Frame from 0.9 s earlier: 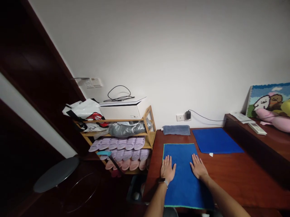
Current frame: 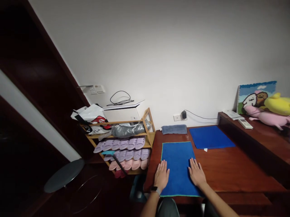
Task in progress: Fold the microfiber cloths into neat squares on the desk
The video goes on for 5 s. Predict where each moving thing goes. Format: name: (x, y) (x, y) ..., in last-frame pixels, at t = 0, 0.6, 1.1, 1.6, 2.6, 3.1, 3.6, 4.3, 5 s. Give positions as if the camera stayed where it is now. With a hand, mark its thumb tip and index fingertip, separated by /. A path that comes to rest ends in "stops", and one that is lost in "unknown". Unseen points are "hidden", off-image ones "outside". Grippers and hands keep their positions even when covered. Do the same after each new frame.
blue cloth with green trim: (179, 166) (179, 166) (179, 166) (179, 166) (188, 178) outside (236, 178) (208, 117) (211, 138)
left hand: (168, 169)/(167, 161) (171, 178)/(168, 169) (164, 194)/(165, 184) (158, 193)/(163, 188) (156, 174)/(159, 170) (174, 168)/(175, 162) (193, 143)/(195, 142) (195, 114)/(197, 115) (199, 151)/(202, 151)
right hand: (189, 166)/(190, 159) (189, 173)/(190, 164) (198, 188)/(195, 180) (206, 195)/(200, 189) (234, 178)/(224, 169) outside outside/(280, 139) (234, 110)/(232, 110) (238, 151)/(234, 151)

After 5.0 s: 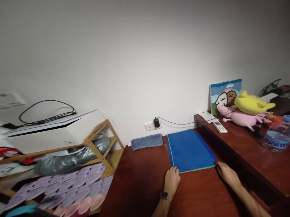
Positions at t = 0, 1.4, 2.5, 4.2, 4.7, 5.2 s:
gray-blue microfiber towel: (147, 142) (147, 142) (132, 207) (118, 203) (152, 186) (157, 191)
left hand: (175, 174)/(179, 172) (126, 198)/(131, 187) outside outside (65, 181)/(62, 177) outside
right hand: (218, 165)/(214, 164) (150, 154)/(153, 147) outside (231, 136)/(236, 143) unknown

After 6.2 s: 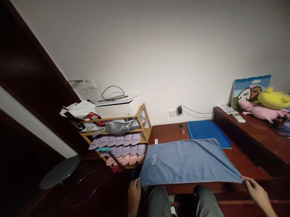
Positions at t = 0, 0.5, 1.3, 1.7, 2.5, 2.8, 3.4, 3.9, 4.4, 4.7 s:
left hand: (139, 181)/(141, 179) (148, 162)/(150, 158) (157, 149)/(157, 143) (156, 148)/(156, 143) (155, 148)/(157, 144) (155, 151)/(155, 146) (156, 149)/(157, 144) (156, 149)/(156, 145) stops
right hand: (245, 179)/(242, 179) (211, 160)/(209, 157) (193, 146)/(192, 141) (204, 147)/(205, 141) (205, 146)/(204, 141) (208, 148)/(206, 143) (185, 146)/(183, 141) (206, 146)/(205, 142) (214, 146)/(213, 142) (214, 147)/(214, 142)

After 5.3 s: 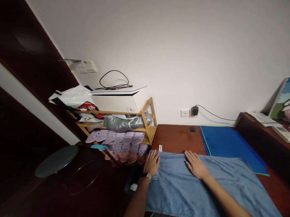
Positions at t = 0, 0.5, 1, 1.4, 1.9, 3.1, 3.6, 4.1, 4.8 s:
left hand: (159, 158)/(160, 151) (159, 157)/(160, 151) (158, 157)/(159, 150) (158, 157)/(159, 151) (159, 158)/(159, 151) (159, 157)/(159, 151) (159, 157)/(159, 150) (156, 156)/(157, 152) (158, 185)/(160, 174)
right hand: (188, 162)/(185, 153) (228, 165)/(227, 156) (237, 164)/(238, 157) (237, 165)/(238, 158) (193, 163)/(191, 153) (232, 163)/(232, 156) (223, 176)/(221, 166) (247, 177)/(245, 168) (214, 197)/(209, 182)

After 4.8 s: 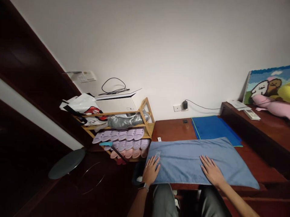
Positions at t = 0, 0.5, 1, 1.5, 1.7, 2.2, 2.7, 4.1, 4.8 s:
left hand: (159, 165)/(160, 157) (158, 163)/(160, 157) (166, 164)/(166, 156) (150, 165)/(149, 160) (148, 166)/(149, 161) (152, 141)/(152, 142) (150, 140)/(151, 141) (153, 142)/(153, 138) (152, 160)/(153, 155)
right hand: (201, 167)/(199, 158) (223, 163)/(222, 156) (208, 163)/(205, 155) (229, 166)/(227, 157) (226, 165)/(225, 156) (227, 139)/(228, 139) (226, 134)/(227, 137) (222, 141)/(222, 137) (237, 154)/(233, 151)

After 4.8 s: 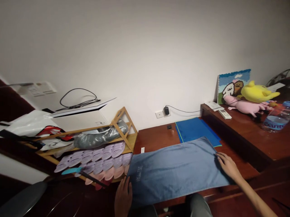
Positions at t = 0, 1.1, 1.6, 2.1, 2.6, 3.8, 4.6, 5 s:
gray-blue microfiber towel: (174, 171) (179, 170) (159, 178) (150, 183) (148, 186) (164, 193) (163, 204) outside
left hand: (131, 182)/(132, 175) (227, 181)/(229, 177) (154, 189)/(156, 189) outside outside (111, 174)/(109, 176) (116, 172)/(115, 172) (117, 176)/(114, 177)
right hand: (217, 157)/(214, 154) (206, 137)/(205, 136) (159, 136)/(158, 137) (133, 159)/(133, 161) (129, 161)/(128, 164) (187, 155)/(188, 152) (199, 182)/(205, 178) (208, 196)/(212, 192)

